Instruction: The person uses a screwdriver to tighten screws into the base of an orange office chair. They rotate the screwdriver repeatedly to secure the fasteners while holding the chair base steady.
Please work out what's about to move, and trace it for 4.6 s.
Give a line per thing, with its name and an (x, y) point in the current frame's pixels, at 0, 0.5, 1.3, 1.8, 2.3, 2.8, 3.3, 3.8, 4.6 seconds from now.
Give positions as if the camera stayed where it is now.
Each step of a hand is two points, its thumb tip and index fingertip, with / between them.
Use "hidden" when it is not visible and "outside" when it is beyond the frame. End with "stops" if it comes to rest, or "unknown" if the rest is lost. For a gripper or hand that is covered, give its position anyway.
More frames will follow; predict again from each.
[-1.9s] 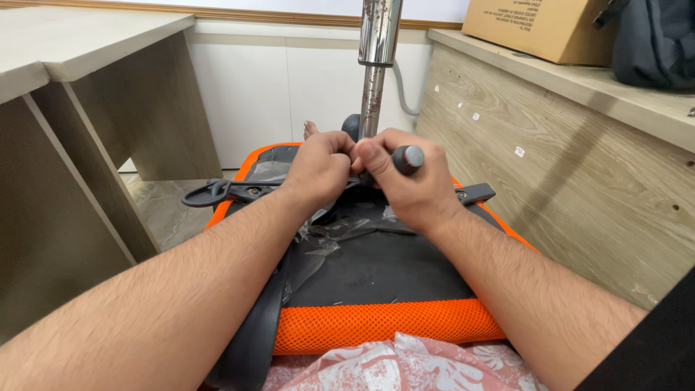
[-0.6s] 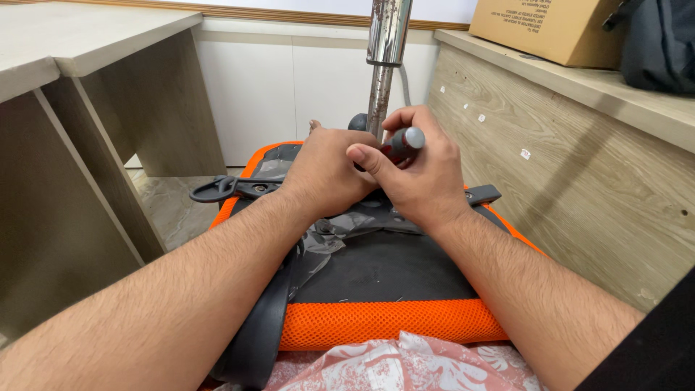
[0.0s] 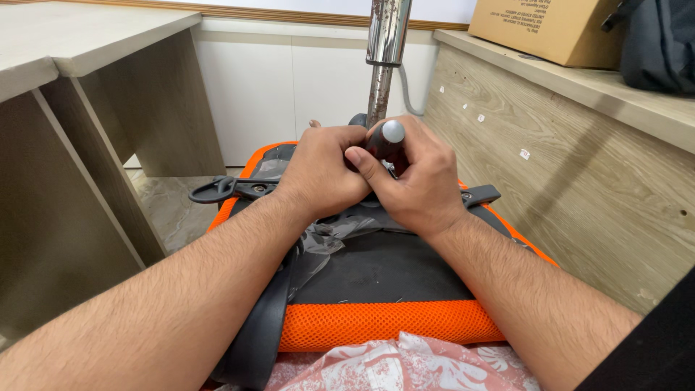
black and red screwdriver with silver cap: (381, 143) (378, 137) (382, 139) (380, 135) (375, 137) (376, 143) (445, 119) (433, 121) (422, 131)
left hand: (371, 164)/(370, 159) (377, 161)/(367, 161) (369, 161)/(368, 158) (372, 160)/(369, 156) (367, 159)/(352, 144) (373, 161)/(363, 157) (369, 172)/(354, 129) (377, 188)/(365, 145) (369, 148)/(381, 133)
right hand: (350, 154)/(376, 143) (350, 153)/(376, 137) (362, 153)/(378, 135) (361, 149)/(382, 132) (345, 163)/(369, 123) (347, 158)/(375, 130) (432, 97)/(461, 96) (411, 110)/(443, 98) (401, 119)/(425, 109)

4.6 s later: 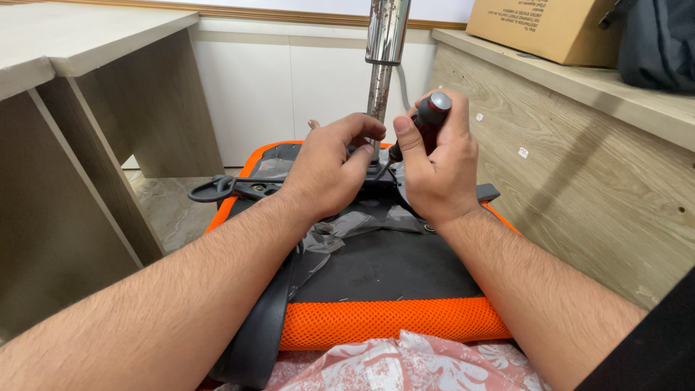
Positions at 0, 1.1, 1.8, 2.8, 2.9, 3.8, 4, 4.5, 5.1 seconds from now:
black and red screwdriver with silver cap: (421, 128) (399, 135) (389, 127) (399, 148) (399, 145) (412, 140) (404, 141) (412, 134) (408, 136)
left hand: (368, 146)/(380, 131) (386, 166)/(389, 144) (385, 157)/(376, 142) (380, 175)/(369, 155) (377, 169)/(375, 155) (388, 173)/(387, 157) (383, 178)/(384, 167) (389, 169)/(392, 149) (394, 162)/(394, 153)
right hand: (400, 117)/(425, 106) (361, 139)/(394, 122) (368, 138)/(398, 116) (352, 150)/(394, 134) (358, 144)/(393, 127) (374, 133)/(406, 114) (368, 140)/(397, 118) (381, 133)/(411, 110) (382, 137)/(404, 105)

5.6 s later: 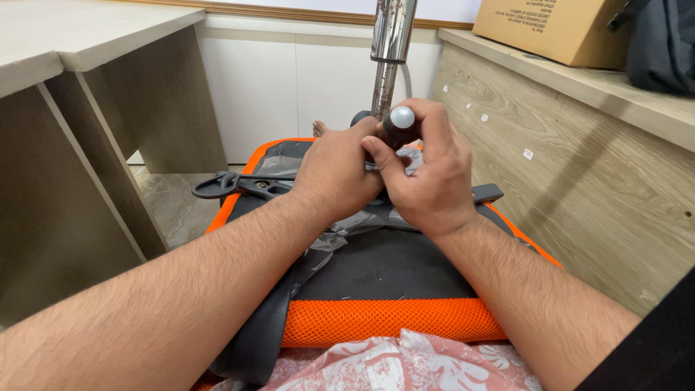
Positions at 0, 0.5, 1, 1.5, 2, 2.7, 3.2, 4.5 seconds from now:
black and red screwdriver with silver cap: (396, 130) (397, 138) (409, 144) (400, 138) (406, 138) (423, 145) (409, 134) (408, 132)
left hand: (394, 162)/(373, 148) (387, 170)/(378, 155) (390, 170)/(388, 158) (388, 163)/(394, 143) (383, 164)/(389, 153) (389, 177)/(390, 151) (385, 175)/(387, 160) (390, 174)/(391, 160)
right hand: (368, 139)/(401, 110) (363, 141)/(389, 133) (373, 136)/(399, 136) (373, 142)/(393, 136) (383, 146)/(396, 139) (397, 141)/(411, 142) (377, 135)/(412, 136) (385, 132)/(405, 135)

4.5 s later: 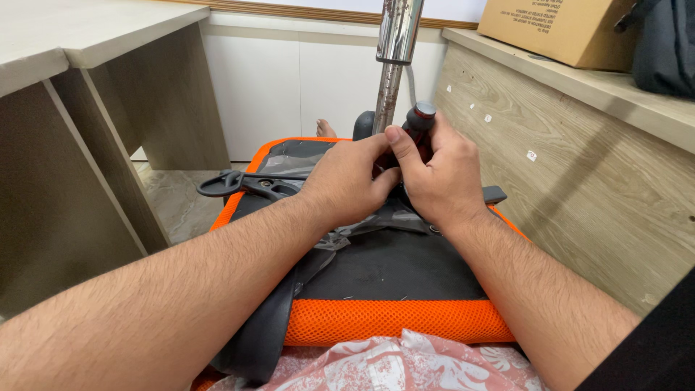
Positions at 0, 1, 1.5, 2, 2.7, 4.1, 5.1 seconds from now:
left hand: (395, 172)/(396, 158) (395, 174)/(388, 162) (398, 168)/(388, 158) (395, 169)/(389, 156) (401, 171)/(396, 158) (397, 169)/(385, 156) (391, 171)/(375, 162)
right hand: (390, 130)/(411, 134) (379, 143)/(406, 144) (383, 141)/(405, 140) (385, 146)/(408, 145) (389, 146)/(406, 146) (387, 144)/(404, 113) (378, 148)/(400, 108)

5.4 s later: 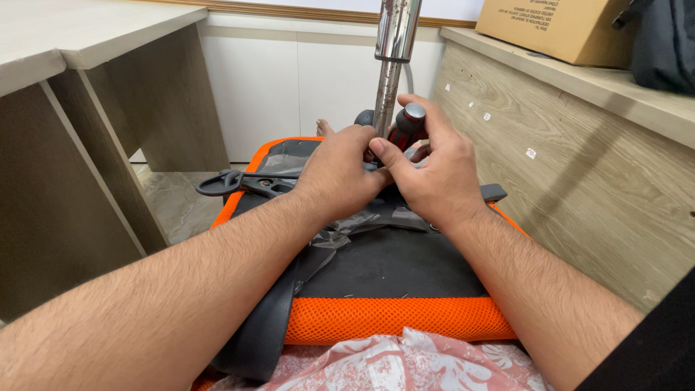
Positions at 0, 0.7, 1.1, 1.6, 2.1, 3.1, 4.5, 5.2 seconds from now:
black and red screwdriver with silver cap: (403, 129) (408, 132) (398, 129) (397, 128) (393, 130) (388, 136) (392, 136) (384, 133)
left hand: (392, 169)/(379, 157) (395, 174)/(380, 162) (394, 162)/(395, 152) (392, 166)/(394, 148) (387, 166)/(379, 156) (382, 171)/(370, 154) (384, 168)/(376, 153) (381, 165)/(380, 155)
right hand: (377, 145)/(399, 100) (389, 144)/(409, 95) (385, 143)/(405, 82) (387, 136)/(407, 78) (381, 143)/(395, 93) (375, 157)/(392, 117) (381, 152)/(387, 110) (376, 152)/(391, 108)

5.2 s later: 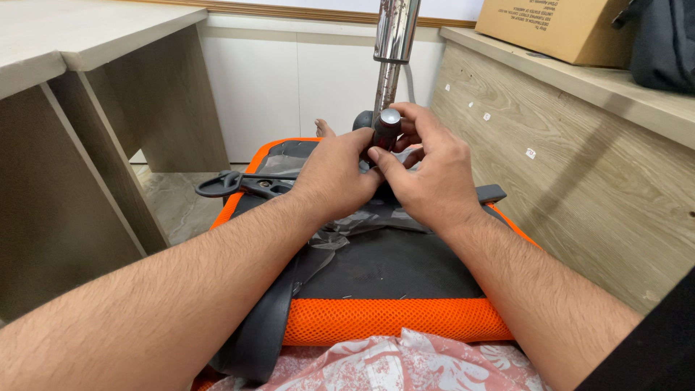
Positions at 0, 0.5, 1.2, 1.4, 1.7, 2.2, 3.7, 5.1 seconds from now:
right hand: (375, 153)/(390, 109) (380, 150)/(392, 108) (378, 149)/(396, 88) (372, 150)/(392, 96) (372, 154)/(395, 94) (375, 153)/(401, 101) (371, 160)/(389, 114) (365, 161)/(387, 122)

